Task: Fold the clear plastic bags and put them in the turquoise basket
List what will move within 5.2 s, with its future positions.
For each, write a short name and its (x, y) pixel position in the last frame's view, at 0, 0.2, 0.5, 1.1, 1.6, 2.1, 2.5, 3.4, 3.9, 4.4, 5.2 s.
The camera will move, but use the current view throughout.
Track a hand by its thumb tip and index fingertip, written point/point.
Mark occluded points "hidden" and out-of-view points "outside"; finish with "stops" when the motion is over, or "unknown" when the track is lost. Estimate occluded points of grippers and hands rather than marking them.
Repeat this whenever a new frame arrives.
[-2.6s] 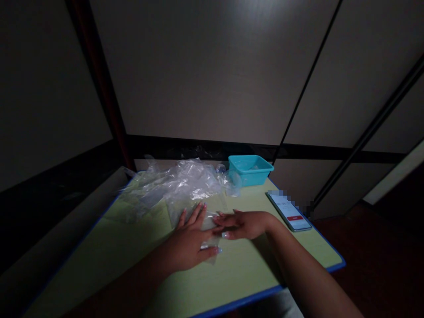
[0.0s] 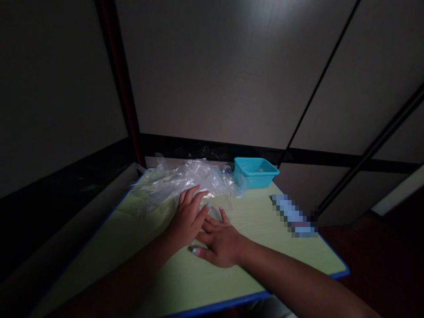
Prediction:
left hand: (205, 206)/(210, 195) (203, 204)/(209, 194) (199, 200)/(206, 191) (202, 204)/(208, 194) (189, 194)/(196, 184) (191, 195)/(197, 184) (195, 197)/(200, 190) (206, 245)/(214, 216) (202, 252)/(214, 220) (202, 256)/(214, 216) unknown
right hand: (195, 256)/(188, 234) (192, 270)/(182, 240) (192, 266)/(182, 236) (200, 229)/(200, 206) (205, 210)/(205, 192) (201, 211)/(200, 196) unknown

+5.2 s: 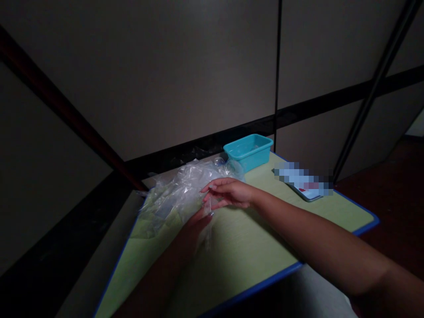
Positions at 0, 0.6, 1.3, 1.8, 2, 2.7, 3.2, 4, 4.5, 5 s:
small folded clear plastic bag: (209, 229) (200, 229) (200, 231) (200, 229) (201, 228) (217, 216) (219, 213) (215, 220) (214, 217) (220, 210)
right hand: (212, 190)/(203, 192) (215, 185)/(210, 186) (212, 202)/(218, 205) (211, 208)/(216, 208) (213, 207)/(217, 207) (227, 199)/(228, 201) (219, 198)/(231, 202) (215, 205)/(222, 183) (219, 198)/(225, 189) (223, 188)/(228, 192)

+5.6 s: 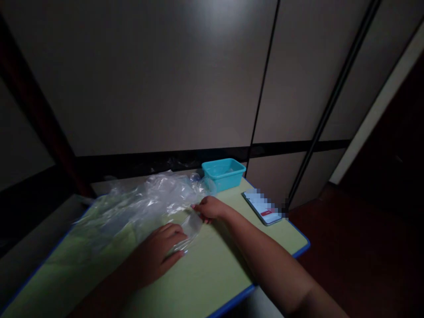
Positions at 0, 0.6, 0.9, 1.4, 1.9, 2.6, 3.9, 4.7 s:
small folded clear plastic bag: (185, 231) (191, 228) (191, 229) (188, 234) (190, 235) stops
left hand: (186, 248)/(194, 239) (184, 247)/(195, 236) (183, 248)/(195, 235) (183, 243)/(192, 230) (186, 253)/(196, 241) (189, 260)/(196, 247) (190, 259)/(199, 242) (190, 260)/(200, 242)
right hand: (196, 206)/(203, 216) (196, 211)/(203, 220) (195, 214)/(202, 220) (196, 214)/(202, 215) (194, 216)/(200, 218) (194, 219)/(200, 220) (191, 215)/(198, 217) (192, 214)/(197, 216)

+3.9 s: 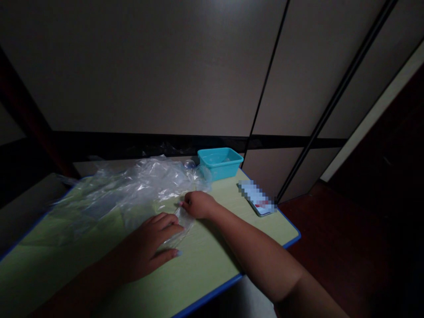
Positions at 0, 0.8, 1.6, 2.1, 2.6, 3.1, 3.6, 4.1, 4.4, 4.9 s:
right hand: (179, 205)/(186, 206) (180, 203)/(185, 206) (175, 204)/(181, 208) (174, 205)/(180, 209) (174, 205)/(180, 210) (173, 205)/(180, 210) (172, 206)/(179, 212) (174, 205)/(180, 210) stops

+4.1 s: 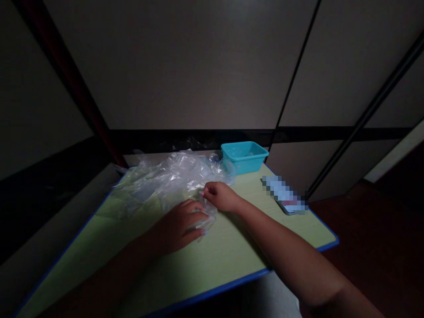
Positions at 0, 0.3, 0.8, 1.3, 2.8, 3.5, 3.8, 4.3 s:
left hand: (204, 232)/(212, 222) (204, 231)/(211, 223) (207, 234)/(214, 223) (206, 235)/(216, 221) (196, 203)/(197, 215) (205, 229)/(211, 223) (206, 228)/(214, 217) (210, 232)/(217, 217)
right hand: (202, 194)/(207, 199) (202, 193)/(208, 198) (203, 192)/(208, 198) (202, 194)/(207, 199) (201, 196)/(208, 200) (205, 194)/(215, 199) stops

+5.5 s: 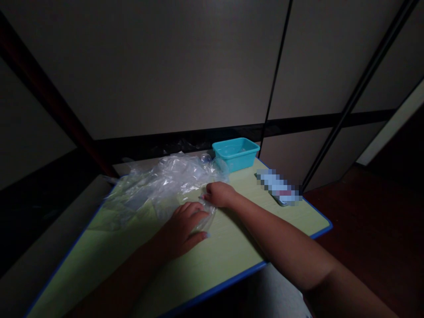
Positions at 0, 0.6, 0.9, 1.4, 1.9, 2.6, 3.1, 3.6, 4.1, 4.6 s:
left hand: (207, 235)/(213, 216) (189, 209)/(195, 206) (204, 229)/(209, 215) (206, 228)/(211, 214) (205, 231)/(211, 218) (205, 233)/(212, 218) (206, 234)/(212, 218) (208, 236)/(214, 218) (206, 238)/(214, 218) (204, 243)/(213, 219)
right hand: (202, 198)/(209, 196) (201, 198)/(210, 196) (200, 192)/(209, 195) (199, 192)/(208, 195) (198, 193)/(208, 194) (199, 195)/(208, 194) (203, 192)/(205, 193) (199, 194)/(202, 198) (194, 202)/(201, 205) (193, 205)/(202, 206)

